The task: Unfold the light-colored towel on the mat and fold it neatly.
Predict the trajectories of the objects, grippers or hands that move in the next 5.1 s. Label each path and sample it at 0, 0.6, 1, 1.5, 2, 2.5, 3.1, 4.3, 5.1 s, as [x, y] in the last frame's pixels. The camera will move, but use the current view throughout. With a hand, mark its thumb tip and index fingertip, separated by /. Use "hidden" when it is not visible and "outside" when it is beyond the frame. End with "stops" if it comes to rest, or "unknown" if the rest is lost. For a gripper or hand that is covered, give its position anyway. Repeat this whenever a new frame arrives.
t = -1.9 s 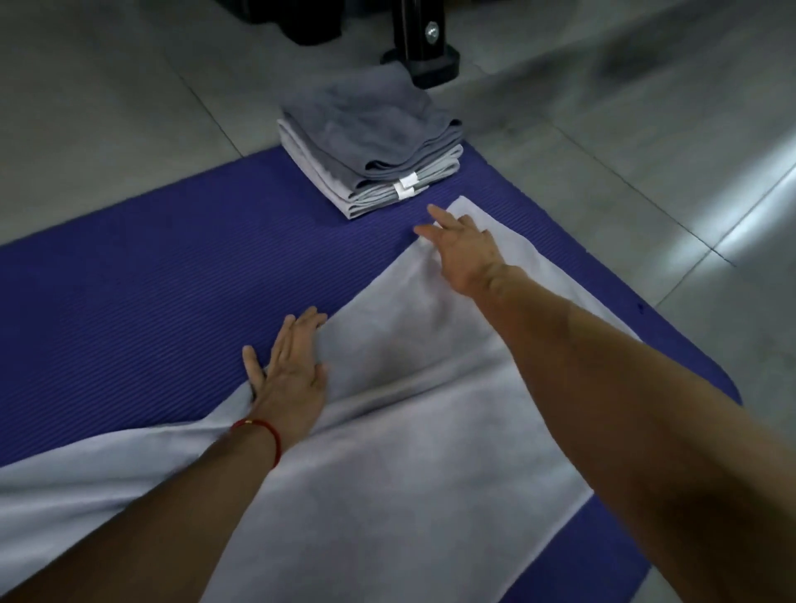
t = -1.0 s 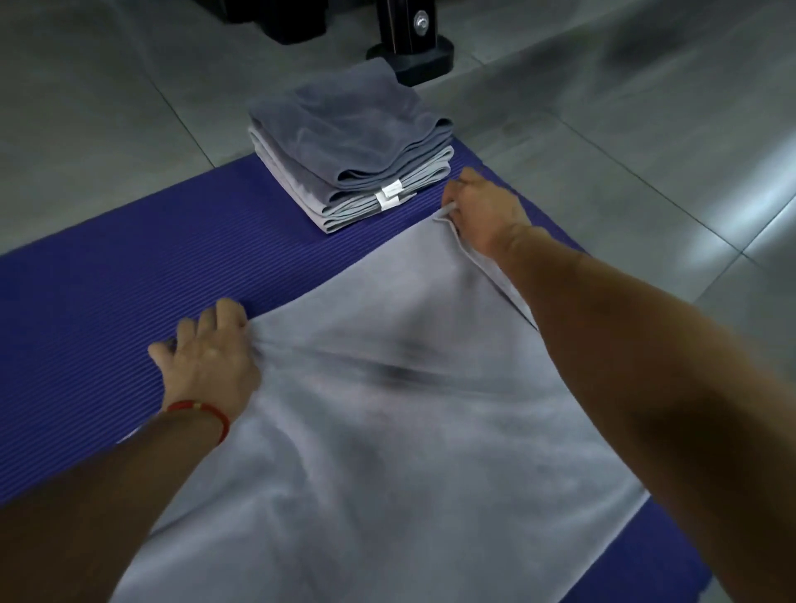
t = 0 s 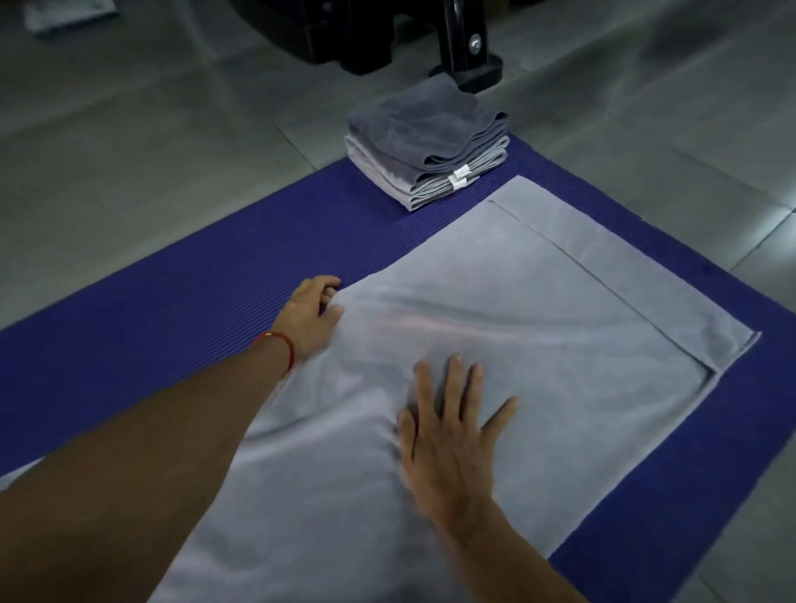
light grey towel: [410, 398] [352, 443] [347, 484] [319, 516] [339, 508] [343, 504] [336, 515] [406, 463] [536, 334]
left hand: [339, 305]/[337, 286] [90, 422]/[87, 427] outside/[28, 566] outside outside [20, 562]/[24, 519] outside [165, 227]/[172, 225] [516, 154]/[512, 154]
right hand: [408, 419]/[427, 376] [264, 579]/[298, 499] outside outside outside outside outside [543, 405]/[549, 432] [753, 326]/[743, 335]

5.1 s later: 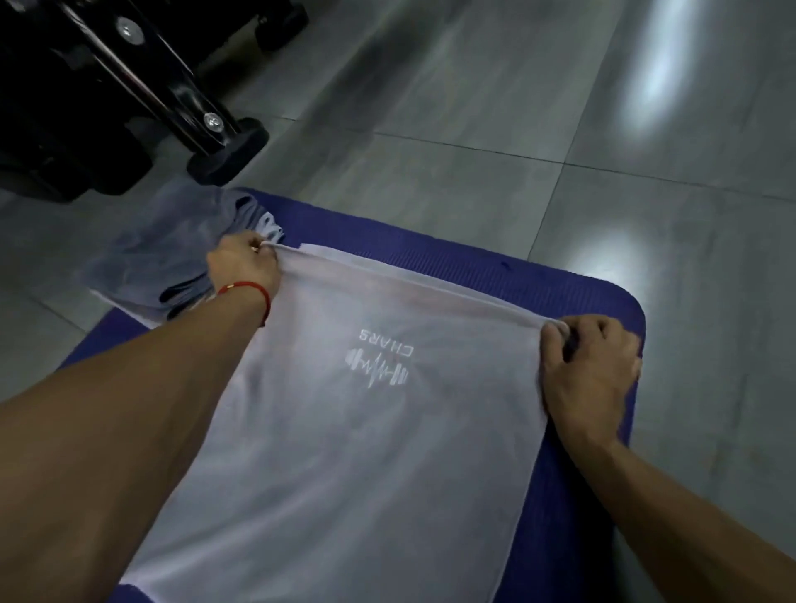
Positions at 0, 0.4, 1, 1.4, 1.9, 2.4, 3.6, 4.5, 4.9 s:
light grey towel: [361, 435] [374, 418] [342, 459] [266, 589] hidden hidden outside outside outside
left hand: [262, 244]/[265, 242] [301, 244]/[300, 251] [224, 282]/[230, 282] outside unknown
right hand: [555, 324]/[556, 331] [558, 327]/[569, 313] [554, 330]/[555, 329] [492, 356]/[490, 357] unknown

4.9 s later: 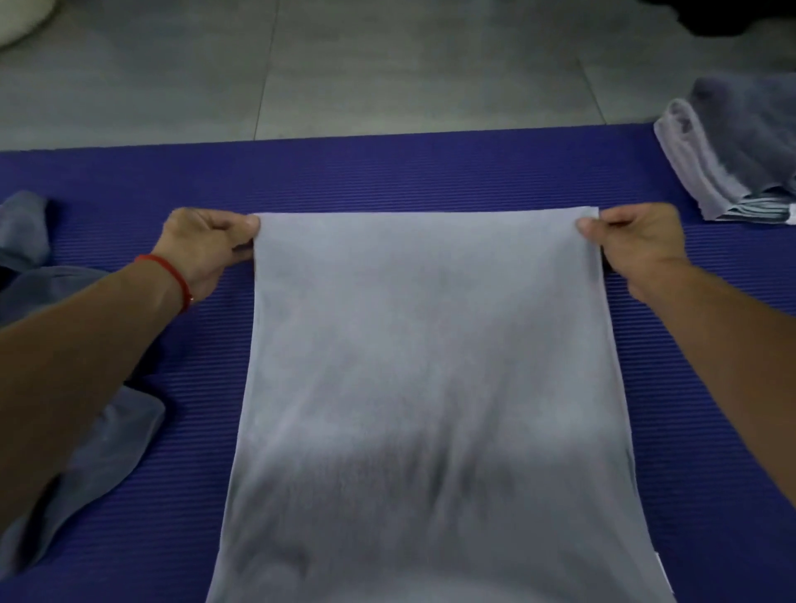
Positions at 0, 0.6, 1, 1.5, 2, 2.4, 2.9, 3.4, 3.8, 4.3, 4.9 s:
light grey towel: [433, 404] [430, 422] [422, 429] [421, 438] [419, 465] [426, 439] [425, 452] [427, 440] [422, 475] [423, 451] [424, 409]
left hand: [258, 227]/[264, 235] [356, 342]/[358, 296] [406, 531]/[427, 457] outside [335, 593]/[357, 599] outside outside [278, 487]/[269, 412] outside outside [236, 443]/[235, 439]
right hand: [573, 219]/[590, 218] [460, 342]/[457, 290] [459, 515]/[439, 444] outside outside/[508, 578] outside outside [582, 448]/[603, 395] outside outside [653, 462]/[653, 437]

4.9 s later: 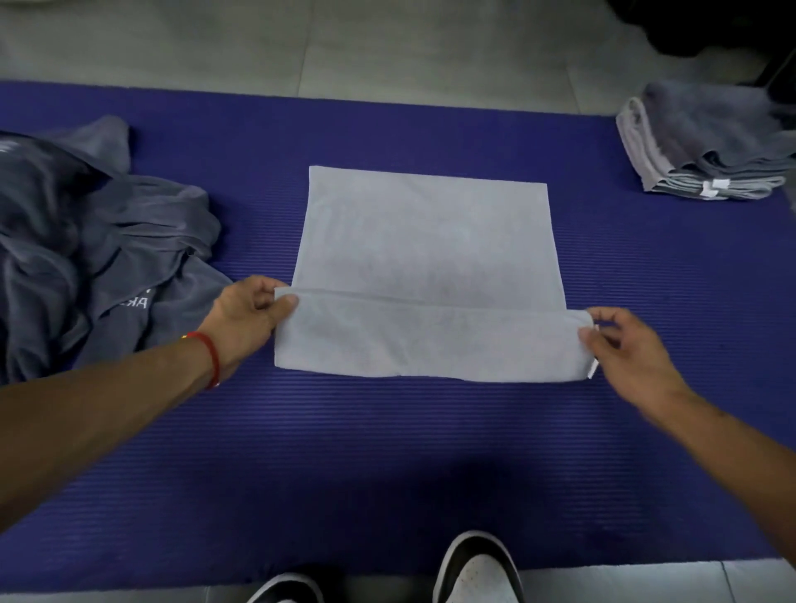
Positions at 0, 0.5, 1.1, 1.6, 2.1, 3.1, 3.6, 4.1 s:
light grey towel: [430, 283] [432, 284] [426, 346] [429, 337] [422, 337] [368, 321] [349, 324] [350, 327]
left hand: [296, 298]/[294, 296] [290, 308]/[289, 320] [271, 282]/[271, 294] [296, 301]/[286, 305] [397, 387]/[420, 348] [378, 254]/[383, 267] [289, 298]/[284, 283] [329, 277]/[339, 229]
right hand: [582, 327]/[584, 313] [573, 328]/[570, 332] [584, 314]/[583, 320] [564, 298]/[568, 308] [546, 349]/[565, 367] [363, 286]/[364, 271] [391, 362]/[375, 329] [407, 318]/[396, 302]

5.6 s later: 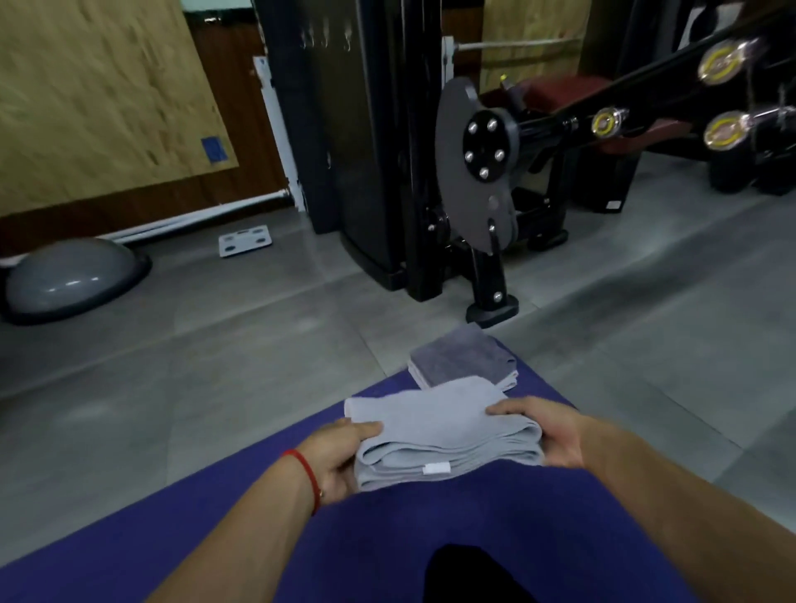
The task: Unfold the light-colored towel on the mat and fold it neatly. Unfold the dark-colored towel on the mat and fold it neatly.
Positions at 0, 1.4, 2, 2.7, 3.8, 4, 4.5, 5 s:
light grey towel: [444, 429] [469, 345] stops
left hand: [386, 431]/[394, 429] outside outside outside outside outside outside outside
right hand: [487, 414]/[480, 423] outside outside outside outside outside [331, 555]/[331, 545] outside

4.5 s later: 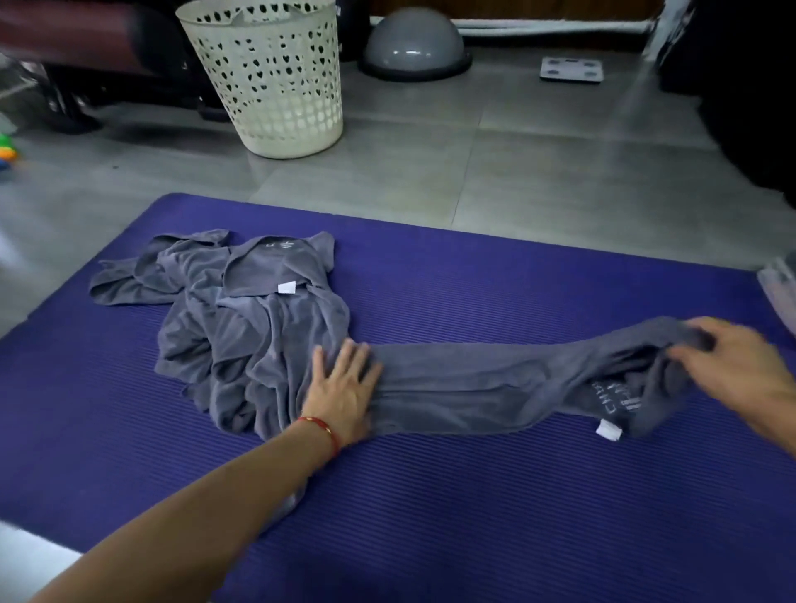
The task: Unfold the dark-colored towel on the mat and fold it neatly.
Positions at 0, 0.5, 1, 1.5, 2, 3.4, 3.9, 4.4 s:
dark grey towel: [522, 385] [552, 423] [582, 430] [574, 433] [609, 363] outside outside outside
left hand: [373, 408]/[380, 358] [536, 364]/[519, 384] [538, 494]/[526, 406] [555, 435]/[535, 397] [571, 445]/[542, 388] [696, 302]/[713, 285] outside [704, 495]/[709, 456]
right hand: [674, 350]/[679, 342] [528, 430]/[518, 357] [563, 459]/[523, 401] [547, 372]/[553, 372] [659, 228]/[657, 238] outside outside outside

